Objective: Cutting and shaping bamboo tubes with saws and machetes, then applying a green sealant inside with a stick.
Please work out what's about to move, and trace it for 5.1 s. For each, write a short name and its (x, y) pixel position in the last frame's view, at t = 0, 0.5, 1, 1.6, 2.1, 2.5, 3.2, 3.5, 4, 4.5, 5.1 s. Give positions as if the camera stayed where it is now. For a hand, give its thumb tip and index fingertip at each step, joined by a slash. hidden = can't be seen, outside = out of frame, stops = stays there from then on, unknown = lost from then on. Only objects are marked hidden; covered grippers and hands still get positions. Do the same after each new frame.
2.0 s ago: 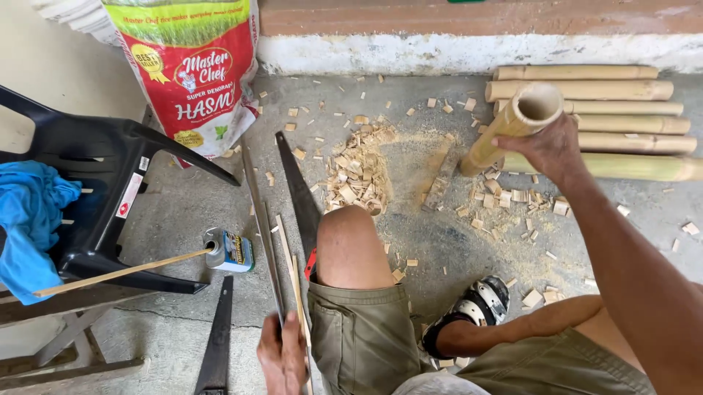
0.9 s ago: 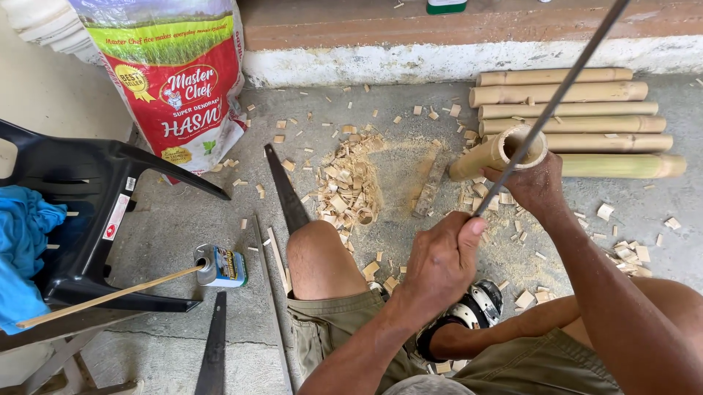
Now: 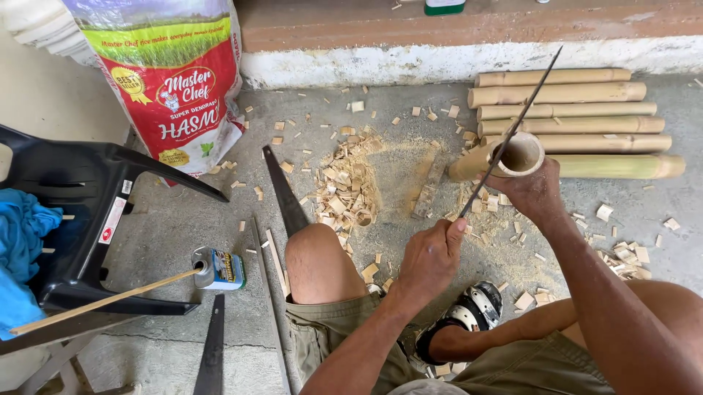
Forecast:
long steel machete: (494, 161) (496, 163) (474, 170) (523, 152) (512, 157) (528, 143) (464, 183) (470, 177) (493, 179) (519, 160) (529, 151)
hollow bamboo tube: (487, 161) (487, 162) (498, 161) (494, 162) (495, 165) (495, 162) (493, 163) (495, 164) (497, 163) (501, 160) (502, 158)
left hand: (463, 225)/(460, 242) (472, 229)/(458, 242) (455, 231)/(464, 256) (476, 222)/(473, 238) (474, 219)/(470, 237) (480, 216)/(474, 230) (444, 231)/(461, 261) (440, 237)/(464, 266) (457, 236)/(471, 271) (476, 226)/(469, 243) (488, 217)/(480, 238)
right hand: (481, 179)/(498, 154) (487, 179)/(504, 157) (499, 176)/(516, 153) (491, 177)/(509, 155) (486, 181)/(506, 156) (488, 179)/(506, 156) (493, 179)/(509, 151) (500, 184)/(516, 150) (497, 179)/(515, 153) stops

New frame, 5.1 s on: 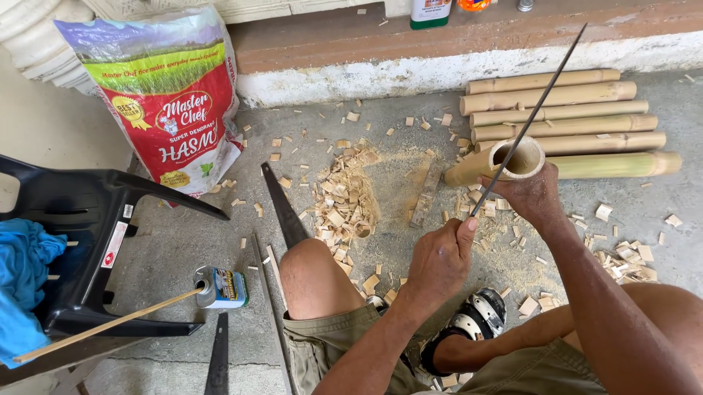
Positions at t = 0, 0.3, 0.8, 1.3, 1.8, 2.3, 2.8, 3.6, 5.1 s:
long steel machete: (507, 158) (505, 160) (503, 160) (503, 159) (496, 160) (474, 160) (444, 179) (476, 194) (480, 199)
hollow bamboo tube: (483, 166) (484, 169) (482, 168) (484, 169) (484, 169) (485, 160) (489, 158) (496, 158) (490, 163)
left hand: (473, 225)/(468, 245) (474, 223)/(467, 244) (470, 225)/(463, 243) (470, 223)/(462, 244) (465, 220)/(458, 241) (458, 221)/(451, 238) (435, 237)/(450, 257) (459, 250)/(466, 276) (462, 249)/(465, 277)
right hand: (481, 182)/(498, 158) (481, 182)/(497, 157) (478, 184)/(495, 159) (574, 53)/(598, 21) (533, 77)/(549, 44) (465, 169)/(498, 138) (493, 164)/(510, 139) (494, 163)/(512, 141) (487, 172)/(504, 151)

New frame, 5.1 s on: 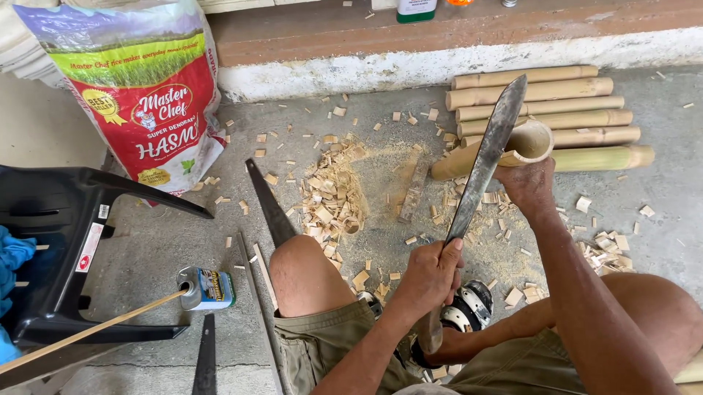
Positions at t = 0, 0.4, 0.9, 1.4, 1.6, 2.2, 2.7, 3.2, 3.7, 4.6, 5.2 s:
long steel machete: (475, 192) (434, 191) (424, 189) (465, 159) (464, 164) (457, 170) (428, 199) (465, 174) (474, 166) (480, 166) (476, 161)
hollow bamboo tube: (483, 156) (487, 157) (482, 150) (453, 166) (452, 170) (451, 171) (463, 176) (454, 174) stops
left hand: (458, 242)/(460, 269) (441, 258)/(448, 265) (418, 250)/(418, 268) (438, 231)/(436, 242) (438, 234)/(435, 243) (434, 230)/(435, 250) (423, 231)/(439, 260) (445, 235)/(438, 255) (449, 232)/(439, 250) (453, 232)/(447, 252) (452, 230)/(448, 250)
right hand: (479, 165)/(496, 144) (490, 171)/(506, 140) (483, 154)/(506, 115) (452, 173)/(485, 134) (449, 179)/(480, 141) (451, 183)/(480, 146) (464, 178)/(498, 138) (453, 186)/(486, 150) stops

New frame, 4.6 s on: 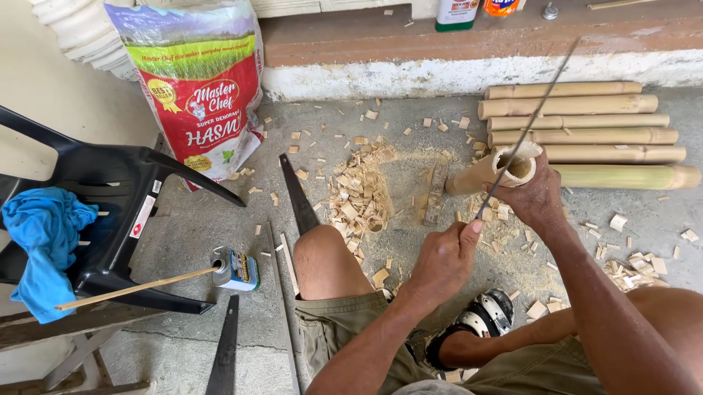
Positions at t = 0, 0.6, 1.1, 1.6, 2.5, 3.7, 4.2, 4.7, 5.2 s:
long steel machete: (509, 165) (505, 159) (511, 159) (510, 158) (514, 159) (495, 179) (482, 200) (455, 189) (471, 203)
left hand: (478, 227)/(471, 248) (477, 225)/(471, 245) (480, 222)/(472, 241) (479, 223)/(471, 242) (485, 223)/(472, 240) (467, 217)/(485, 248) (457, 248)/(472, 277) (439, 245)/(459, 274) (445, 243)/(464, 271)

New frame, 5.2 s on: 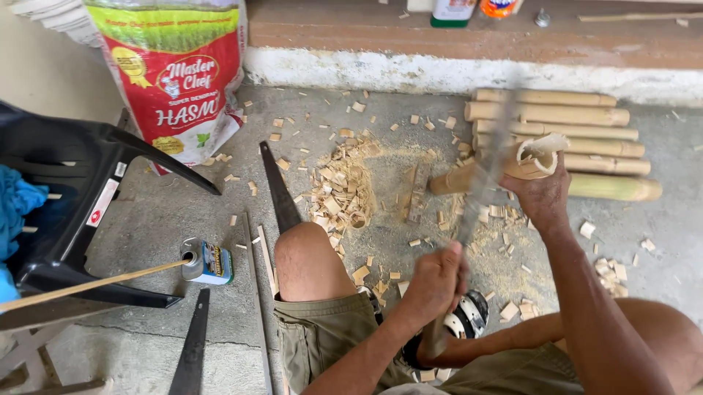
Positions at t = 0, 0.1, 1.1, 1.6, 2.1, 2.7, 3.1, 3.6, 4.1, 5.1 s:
long steel machete: (473, 203) (484, 215) (484, 203) (512, 150) (478, 204) (425, 195) (399, 212) (434, 199) (501, 158) (497, 168)
hollow bamboo tube: (489, 172) (490, 174) (488, 172) (489, 176) (483, 207) (513, 140) (526, 126) (490, 157) (491, 168) (493, 168)
left hand: (446, 242)/(462, 270) (458, 251)/(467, 286) (458, 246)/(465, 279) (488, 191)/(503, 221) (454, 248)/(461, 277) (441, 251)/(440, 262) (411, 260)/(410, 260) (425, 249)/(425, 242) (469, 224)/(466, 226) (468, 226)/(463, 238)
right hand: (495, 173)/(531, 147) (494, 175)/(531, 146) (495, 167)/(537, 143) (491, 168)/(541, 154) (491, 180)/(468, 186) (502, 158)/(520, 137) (521, 116)/(555, 91) (482, 161)/(497, 132) (478, 178)/(508, 147) (482, 181)/(506, 155)

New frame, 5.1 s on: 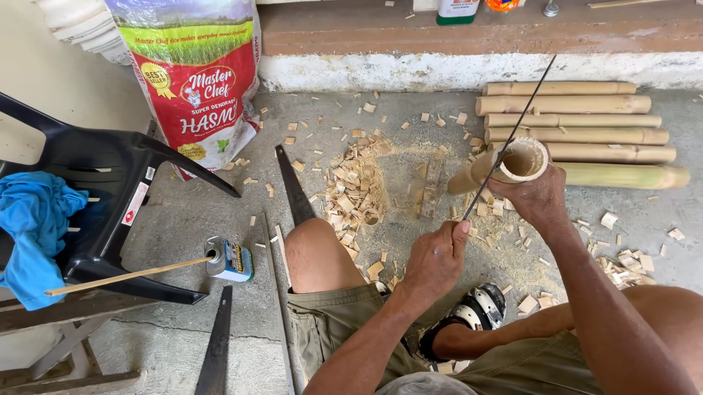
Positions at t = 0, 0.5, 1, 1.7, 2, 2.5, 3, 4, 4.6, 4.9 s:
long steel machete: (493, 169) (505, 163) (517, 157) (515, 164) (528, 149) (535, 145) (514, 167) (523, 157) (511, 166) (515, 157)
left hand: (466, 228)/(463, 239) (475, 224)/(473, 232) (476, 229)/(473, 238) (481, 228)/(477, 238) (487, 225)/(481, 232) (488, 227)/(487, 234) (486, 227)/(480, 245) (484, 228)/(477, 241) (481, 220)/(469, 237) (484, 219)/(472, 234)
right hand: (482, 182)/(506, 155) (485, 185)/(510, 156) (487, 187)/(509, 161) (487, 188)/(511, 160) (488, 187)/(512, 160) (489, 190)/(514, 162) (488, 192)/(516, 161) (489, 186)/(518, 156) (552, 163)/(558, 132) (537, 43)/(533, 20)

